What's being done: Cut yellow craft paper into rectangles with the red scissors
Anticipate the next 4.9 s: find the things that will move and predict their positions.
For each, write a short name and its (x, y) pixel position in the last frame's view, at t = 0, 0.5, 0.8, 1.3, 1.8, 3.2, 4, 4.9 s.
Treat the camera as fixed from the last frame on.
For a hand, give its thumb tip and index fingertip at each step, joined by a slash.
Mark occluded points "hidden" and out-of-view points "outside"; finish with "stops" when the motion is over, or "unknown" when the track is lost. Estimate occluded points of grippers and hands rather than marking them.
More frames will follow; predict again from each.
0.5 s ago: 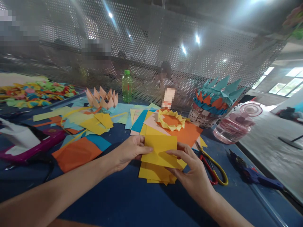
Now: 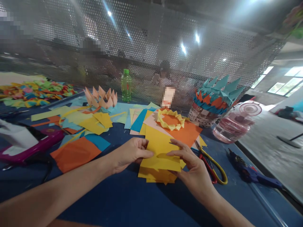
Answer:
yellow paper sheet: (161, 156) (165, 149) (168, 145) (167, 144) (168, 148) (166, 153) (162, 157) (158, 149)
left hand: (158, 155)/(161, 148) (158, 148)/(160, 143) (161, 153)/(160, 132) (160, 151)/(159, 144) (160, 151)/(160, 151) (158, 149)/(153, 137) (164, 163)/(160, 168) (160, 153)/(153, 160)
right hand: (170, 165)/(168, 155) (172, 159)/(174, 161) (178, 151)/(180, 159) (176, 153)/(177, 159) (177, 152)/(180, 156) (174, 154)/(176, 152) (167, 164)/(170, 153) (175, 155)/(177, 145)

